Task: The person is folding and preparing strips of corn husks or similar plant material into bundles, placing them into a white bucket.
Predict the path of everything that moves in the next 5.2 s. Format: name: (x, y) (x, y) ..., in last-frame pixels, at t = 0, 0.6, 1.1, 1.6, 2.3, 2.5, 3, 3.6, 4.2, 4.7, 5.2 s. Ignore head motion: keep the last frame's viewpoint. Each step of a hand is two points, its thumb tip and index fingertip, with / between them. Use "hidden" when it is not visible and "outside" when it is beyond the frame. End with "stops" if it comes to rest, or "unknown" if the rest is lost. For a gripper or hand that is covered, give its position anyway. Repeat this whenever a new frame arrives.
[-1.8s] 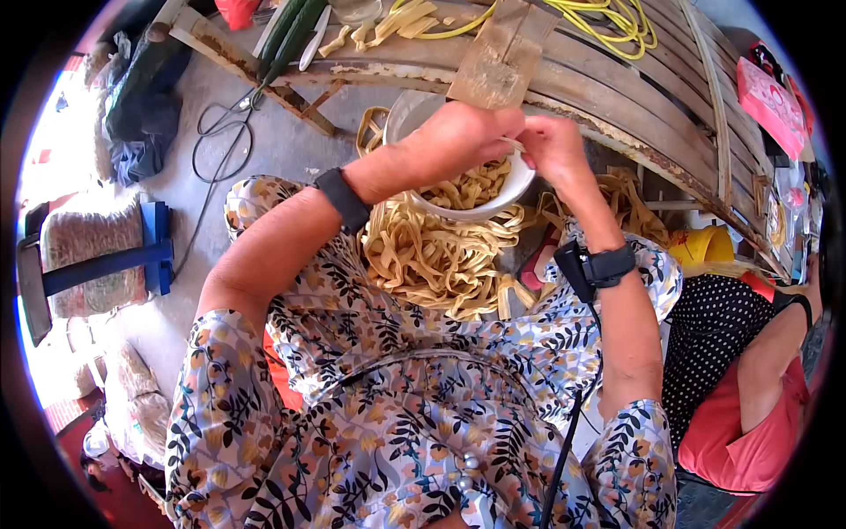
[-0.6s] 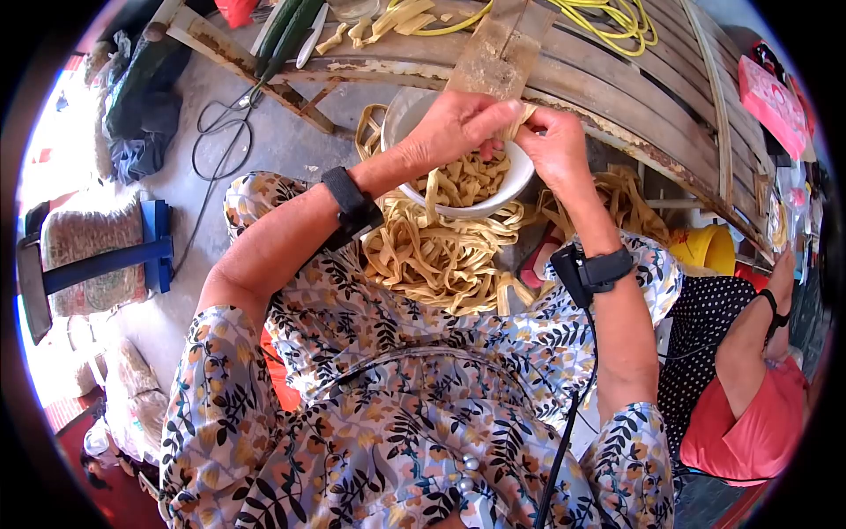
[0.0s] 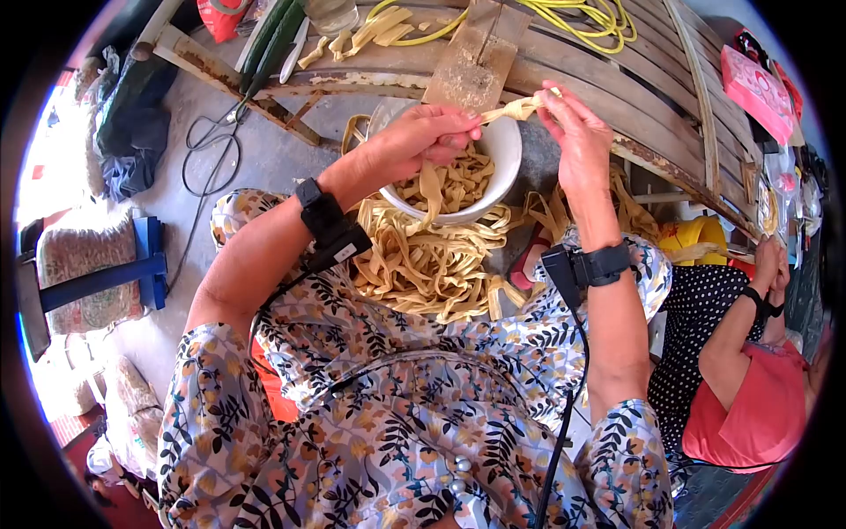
long pale yellow strip: (502, 112) (488, 117) (471, 43) (476, 17) (452, 14) (452, 40) (479, 112) (483, 130) (484, 141) (486, 129) (508, 112)
short knotted yellow strip piece: hidden hidden hidden hidden (530, 45) (500, 103) hidden hidden hidden hidden hidden
left hand: (476, 116)/(476, 137) (465, 115)/(455, 134) (438, 38)/(441, 58) (443, 14)/(444, 26) (430, 17)/(434, 33) (431, 43)/(439, 49) (463, 112)/(478, 101) (450, 132)/(455, 126) (479, 142)/(497, 170) (479, 118)/(476, 121) (482, 111)/(492, 126)
right hand: (546, 94)/(539, 92) (515, 109)/(507, 104) (536, 47)/(525, 54) (524, 23)/(519, 27) (524, 42)/(521, 52) (487, 111)/(495, 102) (532, 74)/(514, 89) (511, 130)/(512, 130) (464, 150)/(460, 133) (477, 128)/(479, 133) (537, 100)/(533, 90)

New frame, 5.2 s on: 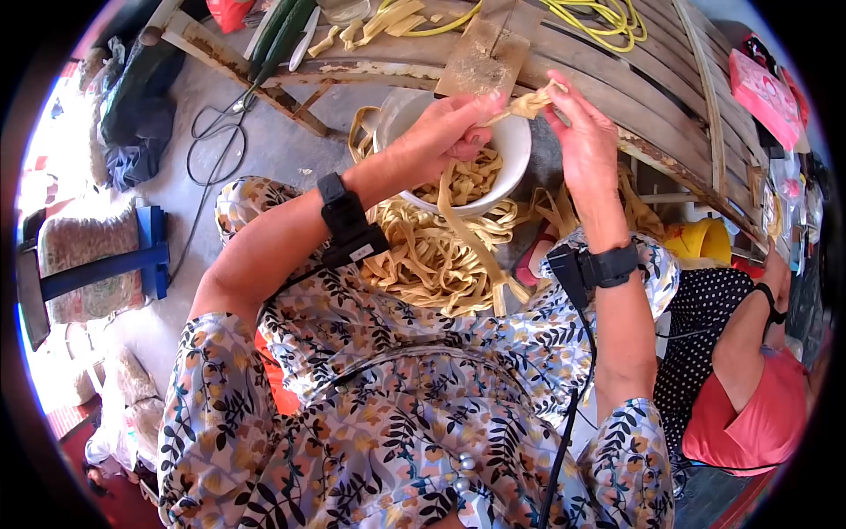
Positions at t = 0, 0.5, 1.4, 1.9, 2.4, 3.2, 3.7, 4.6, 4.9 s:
long pale yellow strip: (522, 106) (519, 114) (513, 104) (501, 109) (498, 17) (457, 0) (510, 83) (495, 118) (504, 102)
left hand: (496, 104)/(506, 120) (499, 120)/(506, 133) (494, 113)/(499, 136) (486, 114)/(491, 135) (452, 13)/(451, 21) (426, 7)/(427, 15) (470, 78)/(485, 69) (505, 116)/(518, 143) (491, 86)/(499, 95)
right hand: (551, 95)/(547, 85) (549, 93)/(544, 96) (513, 105)/(508, 99) (521, 100)/(517, 100) (563, 26)/(555, 29) (549, 39)/(542, 46) (571, 67)/(569, 57) (492, 113)/(491, 96) (499, 111)/(503, 102)

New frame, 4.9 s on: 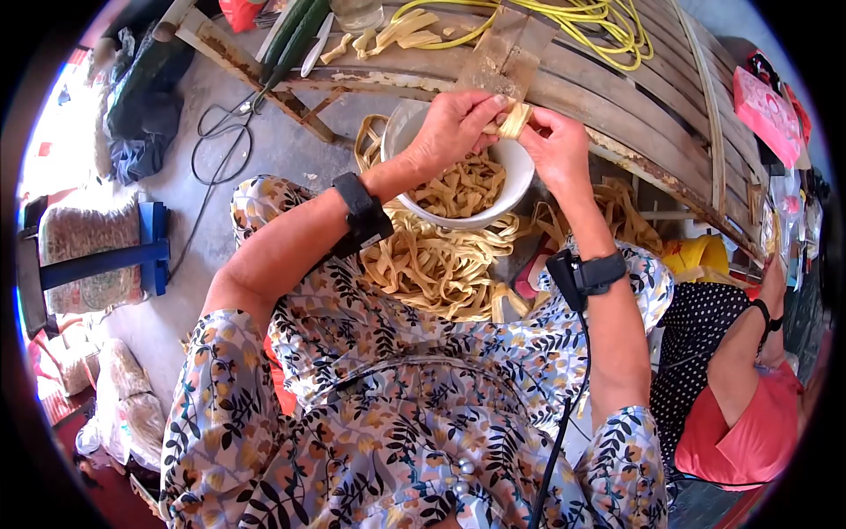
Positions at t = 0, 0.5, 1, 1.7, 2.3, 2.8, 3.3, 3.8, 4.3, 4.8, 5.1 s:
long pale yellow strip: (513, 120) (522, 116) (533, 114) (518, 128) (467, 93) (501, 110) (499, 144) (489, 118) (497, 140) (489, 109) (493, 115)
left hand: (502, 104)/(508, 113) (501, 104)/(506, 124) (496, 120)/(498, 144) (497, 130)/(499, 157) (477, 62)/(501, 63) (470, 139)/(476, 139) (483, 127)/(512, 112) (481, 123)/(487, 112) (484, 136)/(490, 127) (450, 66)/(424, 90) (477, 88)/(490, 111)
right hand: (508, 129)/(512, 119) (545, 108)/(544, 102) (516, 124)/(508, 113) (544, 112)/(532, 107) (471, 135)/(460, 107) (494, 121)/(491, 123) (511, 125)/(494, 138) (502, 123)/(495, 113) (503, 126)/(484, 128) (507, 138)/(508, 138) (508, 139)/(510, 134)

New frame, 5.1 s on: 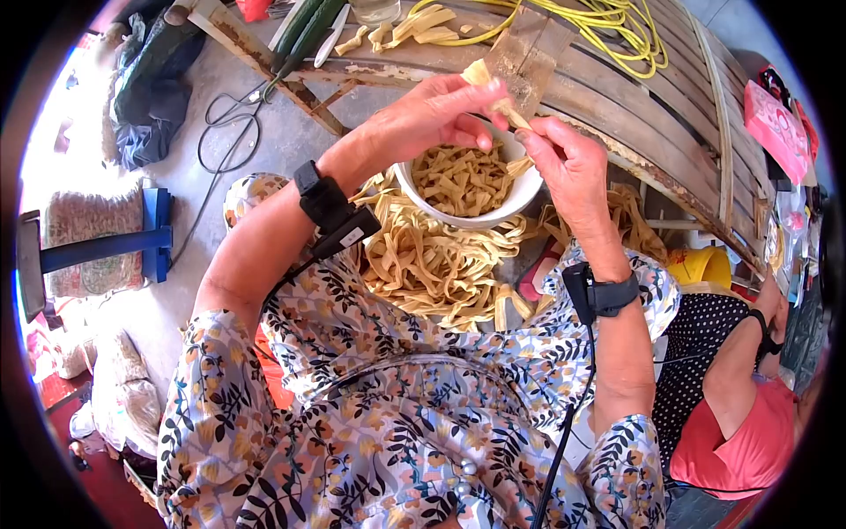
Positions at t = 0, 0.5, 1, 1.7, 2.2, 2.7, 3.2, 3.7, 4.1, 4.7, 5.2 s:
long pale yellow strip: (510, 114) (511, 124) (517, 113) (510, 120) (507, 113) (504, 118) (505, 121) (511, 94) (527, 53) (539, 43) (540, 22)
left hand: (496, 85)/(507, 110) (502, 104)/(512, 114) (497, 93)/(499, 102) (496, 102)/(494, 108) (476, 81)/(465, 102) (473, 90)/(470, 107) (482, 101)/(480, 108) (480, 77)/(492, 80) (493, 37)/(505, 41) (508, 21)/(513, 25) (514, 9)/(518, 10)
right hand: (525, 140)/(526, 135) (521, 144)/(514, 138) (538, 126)/(530, 101) (524, 139)/(521, 126) (553, 135)/(538, 125) (550, 134)/(530, 134) (540, 133)/(528, 138) (548, 111)/(536, 102) (569, 73)/(556, 62) (577, 52)/(563, 50) (577, 39)/(570, 32)

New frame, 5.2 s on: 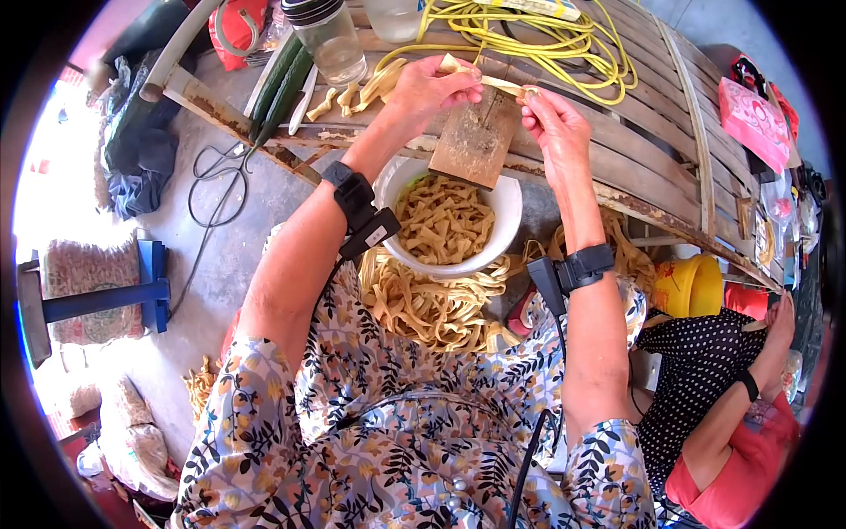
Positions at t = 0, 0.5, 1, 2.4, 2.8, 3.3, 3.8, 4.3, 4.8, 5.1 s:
long pale yellow strip: (497, 83) (496, 84) (458, 115) hidden hidden hidden hidden hidden hidden hidden
long pale yellow strip: hidden hidden hidden (425, 291) (490, 260) (394, 215) (415, 240) (456, 211) (478, 228) (455, 245)
left hand: (473, 74)/(477, 74) (475, 75)/(474, 74) (440, 90)/(457, 111) (449, 221)/(451, 231) (358, 81)/(388, 104) (396, 129)/(420, 139) (310, 147)/(298, 160) (438, 221)/(438, 217) (452, 230)/(451, 213) (446, 220)/(434, 216)
right hand: (532, 95)/(525, 88) (528, 95)/(523, 90) (525, 139)/(518, 136) (451, 277)/(442, 266) (542, 193)/(511, 142) (372, 236)/(375, 224) (484, 272)/(485, 283) (479, 224)/(475, 214) (497, 220)/(490, 220) (456, 268)/(453, 261)

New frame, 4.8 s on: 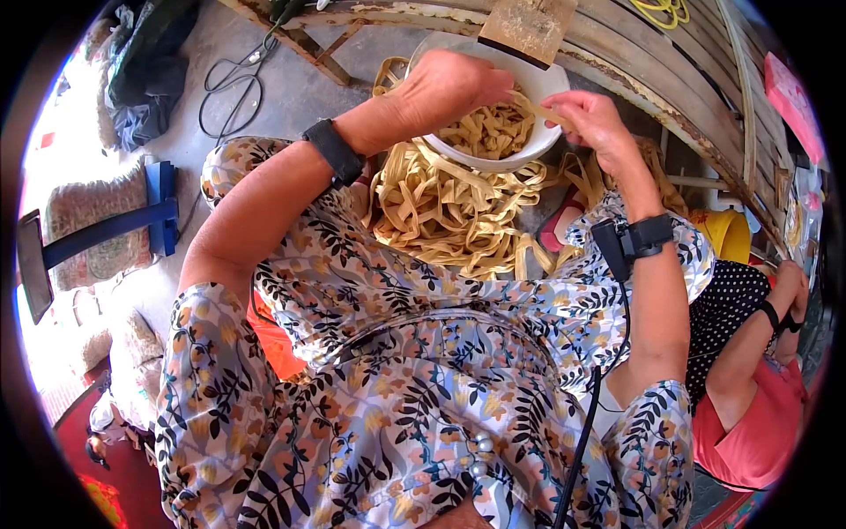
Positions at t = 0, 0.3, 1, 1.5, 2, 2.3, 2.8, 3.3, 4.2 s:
long pale yellow strip: (531, 108) (504, 123) (544, 63) (538, 67) (554, 69) (559, 69) (552, 71) (539, 58) outside
left hand: (502, 103)/(501, 84) (497, 86)/(479, 83) (527, 59)/(538, 70) (534, 56)/(536, 58) (526, 57)/(532, 69) (523, 64)/(518, 89) (506, 72)/(496, 88) (505, 52)/(501, 73) outside
right hand: (554, 105)/(544, 106) (501, 153)/(498, 146) (546, 68)/(545, 40) (530, 63)/(525, 67) (581, 69)/(577, 56) (598, 67)/(592, 57) (589, 67)/(579, 66) (561, 58)/(558, 60) outside

